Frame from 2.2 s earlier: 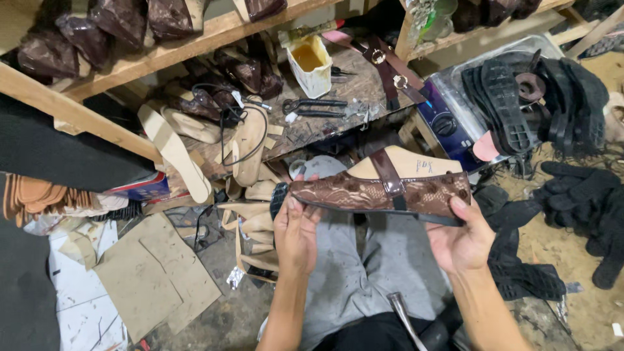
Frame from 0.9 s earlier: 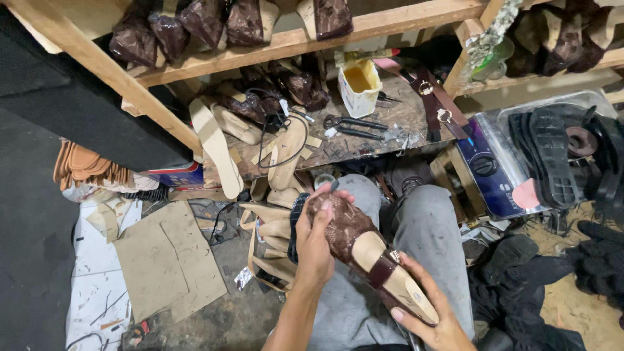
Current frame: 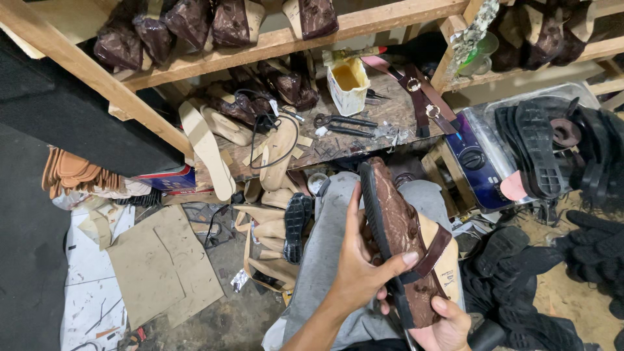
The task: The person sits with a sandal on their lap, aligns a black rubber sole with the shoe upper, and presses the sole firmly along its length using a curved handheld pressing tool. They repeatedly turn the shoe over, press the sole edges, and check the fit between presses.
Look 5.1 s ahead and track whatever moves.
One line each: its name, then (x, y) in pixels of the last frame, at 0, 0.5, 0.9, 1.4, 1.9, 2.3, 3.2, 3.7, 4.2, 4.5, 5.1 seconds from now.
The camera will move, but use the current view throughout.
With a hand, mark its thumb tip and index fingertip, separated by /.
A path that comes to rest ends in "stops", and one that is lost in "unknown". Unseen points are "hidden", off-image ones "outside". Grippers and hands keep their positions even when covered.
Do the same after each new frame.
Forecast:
brown lace shoe with buckle strap on a last: (405, 244) (390, 263) (400, 270) (397, 274) (392, 274) (391, 274) (443, 284) (415, 258) (389, 262) (364, 263) (379, 330)
curved metal pressing tool: (415, 346) (415, 346) (415, 346) (415, 346) (415, 346) (415, 346) (415, 346) (415, 346) (415, 346) (415, 346) (464, 335)
left hand: (414, 257)/(359, 186) (333, 214)/(348, 195) (331, 217)/(355, 204) (323, 219)/(344, 216) (308, 206)/(326, 212) (307, 209)/(328, 202) (462, 305)/(457, 260) (386, 240)/(350, 201) (353, 239)/(358, 219) (346, 244)/(358, 231) (378, 311)/(381, 296)
right hand: (440, 299)/(400, 264) (411, 306)/(430, 284) (434, 300)/(427, 293) (432, 307)/(422, 301) (432, 317)/(426, 312) (427, 310)/(432, 298) (423, 281)/(433, 244) (440, 274)/(475, 269) (418, 298)/(477, 269) outside outside/(460, 350)

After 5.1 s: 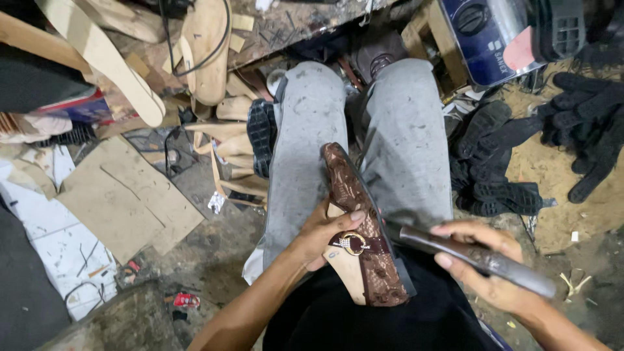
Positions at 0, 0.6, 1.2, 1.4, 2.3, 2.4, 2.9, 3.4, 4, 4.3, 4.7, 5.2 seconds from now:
brown lace shoe with buckle strap on a last: (363, 232) (358, 220) (366, 215) (368, 218) (371, 214) (370, 213) (363, 212) (331, 191) (333, 127) (379, 100) (409, 98) (367, 79)
curved metal pressing tool: (475, 258) (435, 253) (443, 190) (439, 177) (438, 130) (433, 113) (457, 117) hidden hidden hidden hidden hidden
left hand: (360, 216)/(362, 197) (362, 213)/(360, 194) (367, 211)/(365, 187) (368, 213)/(366, 187) (371, 210)/(372, 183) (371, 210)/(371, 184) (365, 208)/(365, 184) (333, 197)/(319, 159) (321, 157)/(291, 111) (338, 151)/(326, 107) (313, 145)/(314, 121) (329, 91)/(344, 72)
right hand: (445, 261)/(445, 238) (411, 266)/(408, 239) (421, 222)/(417, 211) (416, 221)/(416, 202) (408, 180)/(409, 169) (403, 173)/(402, 159) (408, 149)/(409, 138) (397, 194)/(390, 179) (347, 133)/(345, 119) (363, 123)/(361, 108) (398, 126)/(398, 111) (369, 101)/(371, 85)

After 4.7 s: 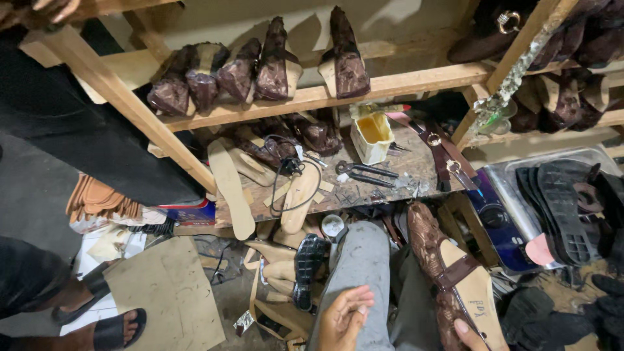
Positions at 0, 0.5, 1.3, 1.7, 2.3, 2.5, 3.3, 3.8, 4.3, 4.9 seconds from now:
brown lace shoe with buckle strap on a last: (450, 278) (415, 252) (457, 210) (452, 61) (422, 57) stops
brown lace shoe with buckle strap on a last: (344, 60) (344, 60) (344, 60) (344, 60) (344, 60) (338, 55) (414, 241) (405, 348) outside outside
left hand: (368, 302)/(370, 281) (388, 261)/(399, 248) (360, 273)/(347, 242) (371, 248)/(373, 241) (379, 244)/(382, 236) (384, 245)/(388, 238) (357, 253)/(359, 232) (404, 347)/(403, 300) (406, 337)/(396, 290) (382, 298)/(404, 299)
right hand: (442, 303)/(441, 287) (416, 274)/(417, 259) (456, 248)/(456, 217) (444, 71)/(454, 41) (330, 60)/(355, 15) (321, 66)/(335, 36) (430, 285)/(435, 230) outside/(442, 314) outside/(423, 307) outside/(418, 307)

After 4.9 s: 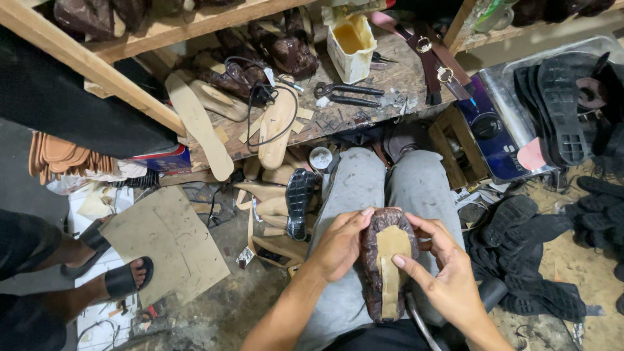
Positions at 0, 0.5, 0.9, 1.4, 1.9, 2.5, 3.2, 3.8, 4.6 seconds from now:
brown lace shoe with buckle strap on a last: (388, 261) (389, 263) (389, 264) (389, 268) (385, 266) (387, 268) (380, 216) (384, 219) (385, 221)
left hand: (368, 212)/(390, 211) (371, 216)/(394, 215) (369, 220)/(392, 214) (376, 225)/(391, 222) (365, 227)/(386, 219) (388, 238)/(391, 222) (377, 183)/(378, 174) (385, 193)/(383, 181) (388, 195)/(385, 182)
right hand: (395, 259)/(404, 217) (394, 260)/(402, 217) (394, 261)/(402, 218) (392, 263)/(401, 222) (400, 261)/(400, 212) (399, 225)/(384, 211) (505, 196)/(498, 186) (582, 92)/(594, 72) (601, 111)/(561, 102)

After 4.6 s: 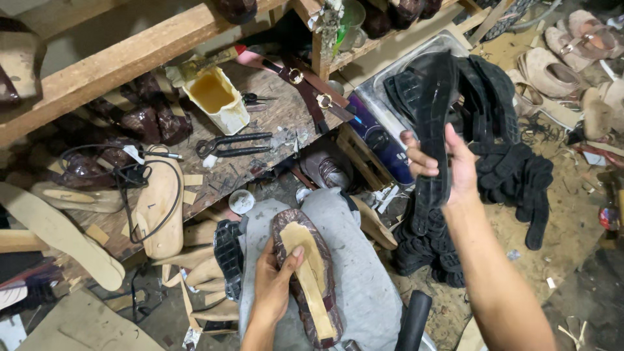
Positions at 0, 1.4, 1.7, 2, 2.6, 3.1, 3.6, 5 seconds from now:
brown lace shoe with buckle strap on a last: (307, 276) (300, 273) (269, 276) outside (264, 330) (209, 278) (222, 262) (198, 300)
black rubber sole: (432, 132) (378, 170) (358, 195) (369, 216) (348, 226) (258, 294) (250, 296) (201, 331)
left hand: (300, 250)/(296, 234) (288, 250)/(284, 229) (277, 300)/(249, 263) outside outside/(246, 324) (199, 311)/(179, 251) (210, 298)/(192, 256) (115, 314)/(132, 282)
right hand: (452, 123)/(420, 122) (382, 183)/(374, 159) (374, 195)/(362, 176) (373, 201)/(343, 192) (359, 232)/(347, 217) (284, 284)/(282, 274) (273, 290)/(271, 280) (233, 331)/(247, 341)

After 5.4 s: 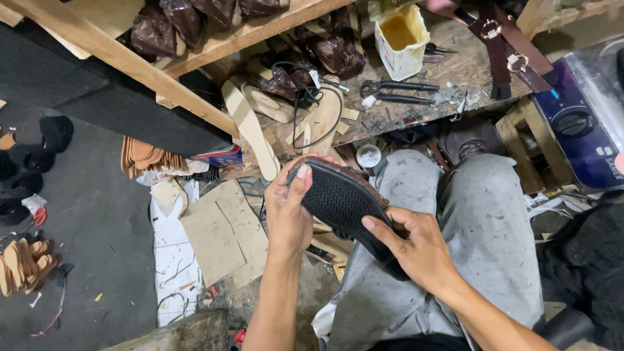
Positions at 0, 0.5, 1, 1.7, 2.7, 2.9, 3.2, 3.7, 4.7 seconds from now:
brown lace shoe with buckle strap on a last: (353, 195) (352, 196) (361, 204) (364, 212) (445, 258) (451, 253) (451, 253) (451, 253) (451, 265)
black rubber sole: (349, 211) (345, 212) (361, 187) (353, 201) (448, 300) (449, 282) (452, 276) (450, 295) (450, 276)
left hand: (307, 170)/(317, 157) (327, 187)/(328, 175) (334, 151)/(335, 151) (355, 198)/(344, 176) (425, 302)/(414, 273) (436, 265)/(427, 238) (439, 259)/(431, 236) (440, 265)/(433, 242) (444, 256)/(428, 223)
right hand: (369, 221)/(386, 237) (366, 225)/(380, 235) (374, 186)/(379, 204) (370, 206)/(382, 224) (461, 290)/(486, 252) (458, 286)/(480, 250) (460, 279)/(477, 246) (474, 276)/(483, 254) (467, 259)/(486, 200)

